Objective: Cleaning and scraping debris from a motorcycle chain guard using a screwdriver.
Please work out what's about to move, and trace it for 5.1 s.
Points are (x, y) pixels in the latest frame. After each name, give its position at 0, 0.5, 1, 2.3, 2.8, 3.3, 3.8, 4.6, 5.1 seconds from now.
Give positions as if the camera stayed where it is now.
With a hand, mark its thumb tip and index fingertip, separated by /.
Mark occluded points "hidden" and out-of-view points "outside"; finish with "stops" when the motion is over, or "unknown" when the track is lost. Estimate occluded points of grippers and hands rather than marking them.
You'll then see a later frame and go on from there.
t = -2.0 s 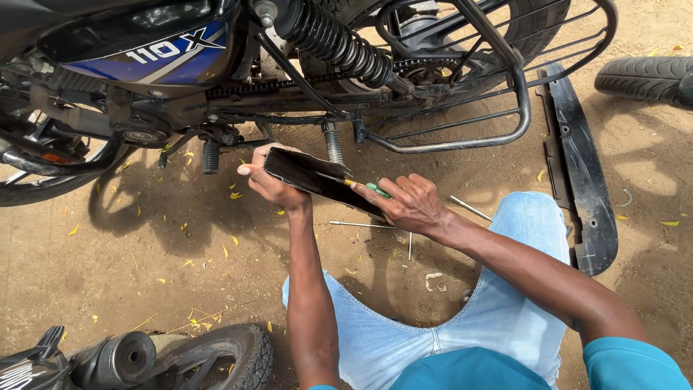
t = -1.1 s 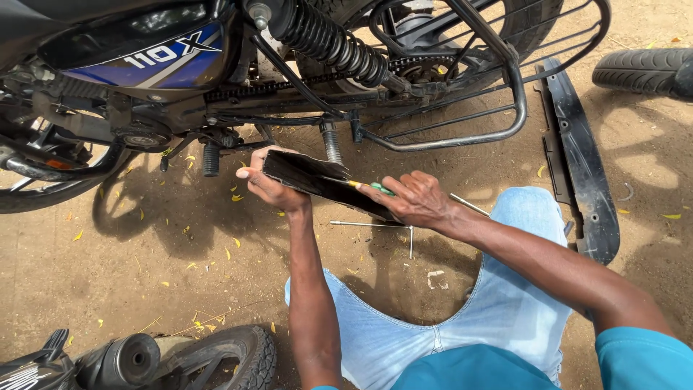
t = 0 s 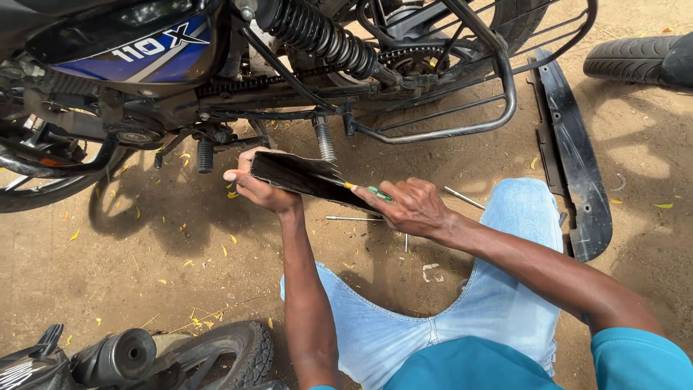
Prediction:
green and yellow screwdriver: (352, 186) (359, 192) (366, 198) (346, 188) (352, 192) (357, 194) (343, 189) (350, 186) (360, 193)
left hand: (225, 177)/(271, 157) (227, 179)/(270, 161) (223, 181)/(269, 161) (239, 182)/(264, 152) (230, 188)/(270, 160) (230, 187)/(273, 160) (229, 190)/(271, 160) (223, 180)/(271, 158) (231, 181)/(270, 156)
right hand: (384, 197)/(355, 188) (386, 205)/(361, 192) (391, 214)/(366, 194) (371, 197)/(349, 188) (383, 201)/(354, 194) (384, 209)/(360, 194) (371, 194)/(345, 187) (380, 197)/(351, 185) (383, 211)/(364, 194)

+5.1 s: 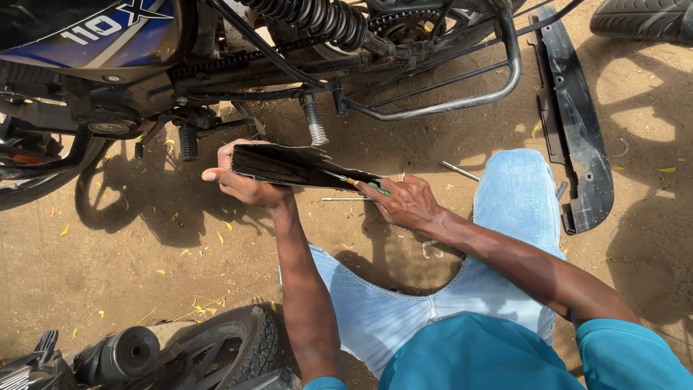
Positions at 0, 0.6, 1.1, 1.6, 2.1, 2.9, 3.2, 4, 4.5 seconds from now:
greasy black chain guard: (296, 168) (297, 165) (292, 170) (297, 165) (295, 154) (292, 155) stops
green and yellow screwdriver: (353, 182) (357, 182) (349, 185) (367, 180) (343, 147) (339, 148) (351, 159) (363, 166) (352, 167)
left hand: (210, 178)/(253, 148) (206, 176)/(254, 151) (205, 185)/(245, 157) (204, 173)/(247, 146) (202, 143)/(243, 129) (198, 146)/(241, 131) (198, 147)/(239, 129) (195, 153)/(237, 136) (192, 152)/(228, 137)
right hand: (378, 200)/(357, 184) (380, 199)/(359, 183) (374, 197)/(350, 184) (390, 188)/(378, 173) (371, 148)/(340, 147) (366, 151)/(337, 149) (381, 159)/(351, 159) (390, 165)/(360, 164) (383, 167)/(349, 165)

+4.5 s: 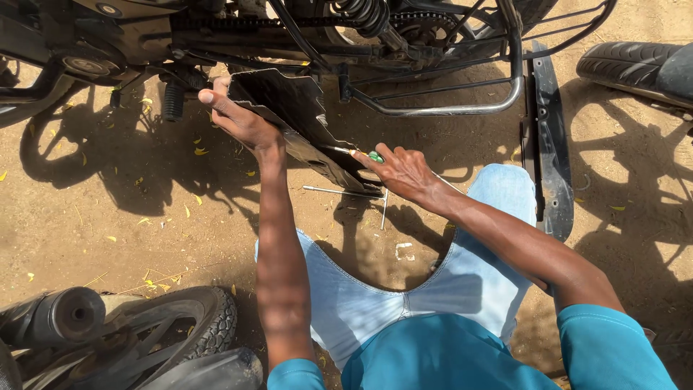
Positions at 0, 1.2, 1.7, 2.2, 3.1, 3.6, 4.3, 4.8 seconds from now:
green and yellow screwdriver: (355, 153) (344, 135) (355, 149) (356, 139) (361, 140) (370, 156) (368, 141) (372, 147)
left hand: (204, 97)/(243, 92) (207, 97)/(246, 99) (208, 99)/(247, 99) (210, 103)/(254, 97) stops
right hand: (385, 159)/(353, 150) (378, 146)/(344, 137) (384, 151)/(352, 143) (382, 152)/(357, 142) (390, 155)/(364, 144) (399, 165)/(372, 156) (397, 151)/(369, 142) (398, 147)/(370, 145)

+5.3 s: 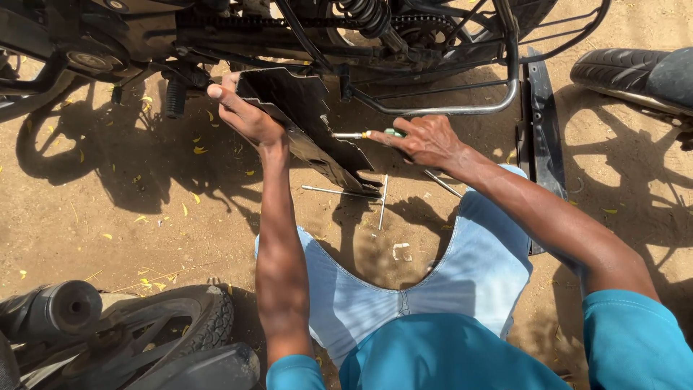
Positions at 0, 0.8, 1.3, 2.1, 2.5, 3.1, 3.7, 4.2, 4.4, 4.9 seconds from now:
right hand: (398, 136)/(368, 133) (399, 133)/(369, 135) (395, 133)/(365, 134) (392, 135)/(365, 133) (396, 144)/(367, 140) (400, 149)/(370, 146) (401, 149)/(372, 144) (383, 163)/(361, 143) (390, 149)/(359, 144) (384, 148)/(359, 141)

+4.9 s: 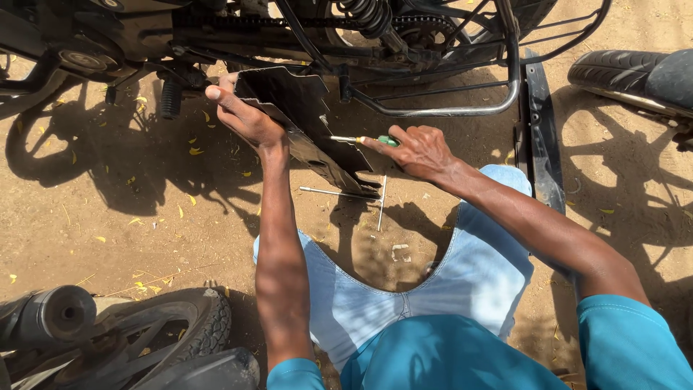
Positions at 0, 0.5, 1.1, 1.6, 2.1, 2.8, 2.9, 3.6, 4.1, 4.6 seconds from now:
green and yellow screwdriver: (361, 140) (364, 137) (363, 142) (352, 133) (353, 142) (352, 141) (355, 146) (352, 141) (363, 158) (358, 144)
right hand: (387, 146)/(362, 139) (397, 132)/(365, 131) (389, 140)/(361, 138) (380, 147)/(355, 140) (378, 152)/(354, 144) (375, 156)/(354, 143) (378, 158)/(357, 146) (379, 154)/(354, 143) (391, 157)/(362, 151) (381, 157)/(360, 143)

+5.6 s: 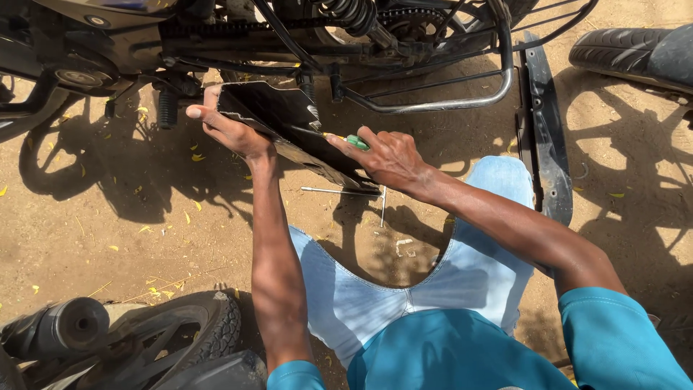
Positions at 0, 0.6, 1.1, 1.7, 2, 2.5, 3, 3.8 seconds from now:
greasy black chain guard: (291, 132) (284, 137) (278, 146) stops
green and yellow screwdriver: (329, 136) (324, 155) (337, 175) (313, 167) (312, 170) (320, 177) (326, 181) (337, 178)
left hand: (195, 117)/(237, 116) (202, 132)/(236, 123) (190, 142)/(225, 139) (196, 140)/(230, 136) (204, 141)/(238, 131) (201, 137)/(236, 133) (197, 138)/(229, 134) (221, 137)/(193, 136)
right hand: (367, 148)/(332, 141) (358, 180)/(328, 156) (354, 197)/(343, 174) (329, 192)/(321, 166) (327, 196)/(319, 167) (331, 198)/(325, 172) (337, 200)/(332, 178) (360, 197)/(340, 174)

